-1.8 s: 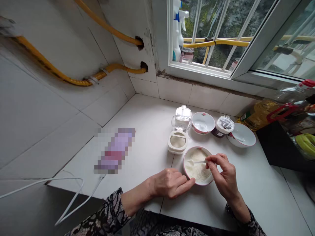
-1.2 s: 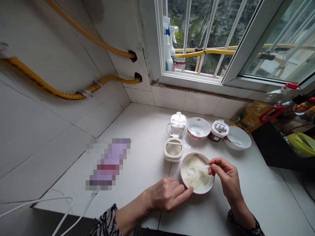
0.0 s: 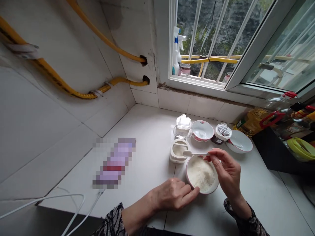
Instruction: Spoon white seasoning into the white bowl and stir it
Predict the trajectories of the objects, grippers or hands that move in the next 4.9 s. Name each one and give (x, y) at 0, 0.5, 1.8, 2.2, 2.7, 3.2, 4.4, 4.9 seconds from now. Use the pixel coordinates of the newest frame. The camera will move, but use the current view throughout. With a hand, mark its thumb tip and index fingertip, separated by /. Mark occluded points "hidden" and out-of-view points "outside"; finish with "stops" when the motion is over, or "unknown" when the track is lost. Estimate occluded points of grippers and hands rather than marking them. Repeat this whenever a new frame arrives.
small white plastic spoon: (195, 154) (200, 167) (201, 154) (193, 155) (203, 162) (199, 170) (201, 164) (193, 156)
left hand: (191, 192)/(198, 188) (191, 191)/(198, 189) (190, 193)/(198, 190) (190, 193)/(198, 189) (190, 193)/(199, 192) (190, 196)/(201, 190) (185, 196)/(199, 191) (185, 196)/(199, 190)
right hand: (211, 155)/(209, 153) (207, 165)/(204, 169) (213, 152)/(210, 152) (203, 159)/(196, 160) (209, 157)/(205, 160) (206, 163)/(202, 167) (212, 157)/(209, 158) (203, 157)/(197, 157)

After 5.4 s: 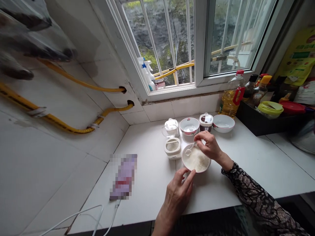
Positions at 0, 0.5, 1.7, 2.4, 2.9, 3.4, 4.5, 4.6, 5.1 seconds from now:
small white plastic spoon: (191, 148) (190, 154) (181, 139) (191, 150) (192, 151) (190, 146) (190, 155) (190, 155) (193, 150)
right hand: (198, 141)/(195, 144) (195, 145)/(192, 149) (191, 136)/(188, 137) (196, 143)/(193, 147) (198, 141)/(196, 144) (197, 138)/(195, 139) (193, 148)/(190, 152) (194, 147)/(191, 151) (199, 141)/(196, 143)

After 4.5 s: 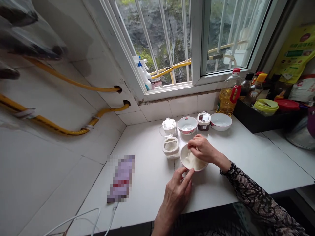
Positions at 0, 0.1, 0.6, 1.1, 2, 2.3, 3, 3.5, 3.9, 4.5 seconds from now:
small white plastic spoon: (188, 154) (189, 154) (192, 149) (193, 150) (178, 142) (189, 148) (191, 149) (179, 139) (184, 141) (189, 155)
right hand: (191, 147)/(189, 151) (192, 146)/(190, 151) (197, 139)/(195, 142) (198, 139)/(196, 142) (189, 140)/(184, 142) (194, 143)/(191, 146) (197, 139)/(195, 142) (189, 137)/(186, 137) (193, 138)/(189, 140) (194, 148)/(191, 153)

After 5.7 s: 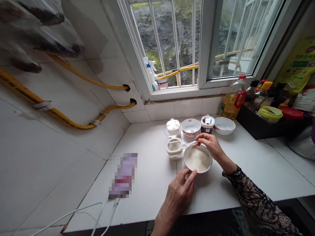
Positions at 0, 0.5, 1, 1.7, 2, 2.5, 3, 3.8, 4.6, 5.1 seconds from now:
small white plastic spoon: (190, 144) (183, 144) (191, 150) (193, 153) (190, 157) (193, 148) (193, 155) (181, 142) (181, 145) (194, 148)
right hand: (198, 139)/(196, 140) (193, 142)/(188, 144) (196, 145)/(192, 148) (198, 145)/(194, 149) (192, 148)/(189, 152) (197, 144)/(192, 146) (196, 148)/(195, 152) (189, 143)/(185, 144) (189, 143)/(185, 144) (200, 141)/(196, 144)

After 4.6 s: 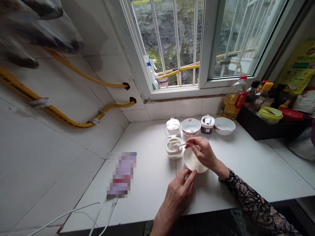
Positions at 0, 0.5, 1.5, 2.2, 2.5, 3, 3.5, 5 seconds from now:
small white plastic spoon: (181, 145) (194, 148) (194, 150) (184, 141) (192, 152) (192, 155) (193, 151) (181, 142)
right hand: (189, 143)/(185, 144) (200, 141)/(196, 144) (201, 142)/(198, 143) (194, 140)/(189, 142) (196, 145)/(193, 149) (196, 148)/(194, 151) (199, 144)/(196, 147) (191, 141)/(185, 144)

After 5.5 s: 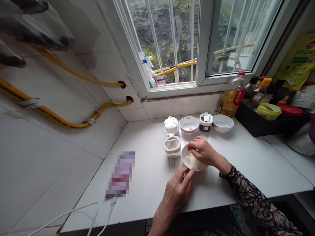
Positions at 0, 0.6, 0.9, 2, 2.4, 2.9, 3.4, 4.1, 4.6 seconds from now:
small white plastic spoon: (189, 154) (192, 150) (192, 149) (191, 145) (190, 159) (192, 150) (192, 148) (176, 143) (193, 153)
right hand: (191, 148)/(189, 152) (198, 141)/(195, 145) (198, 140)/(195, 142) (198, 138)/(195, 141) (193, 150)/(191, 156) (198, 141)/(195, 144) (199, 139)/(196, 142) (185, 142)/(179, 145) (196, 146)/(193, 150)

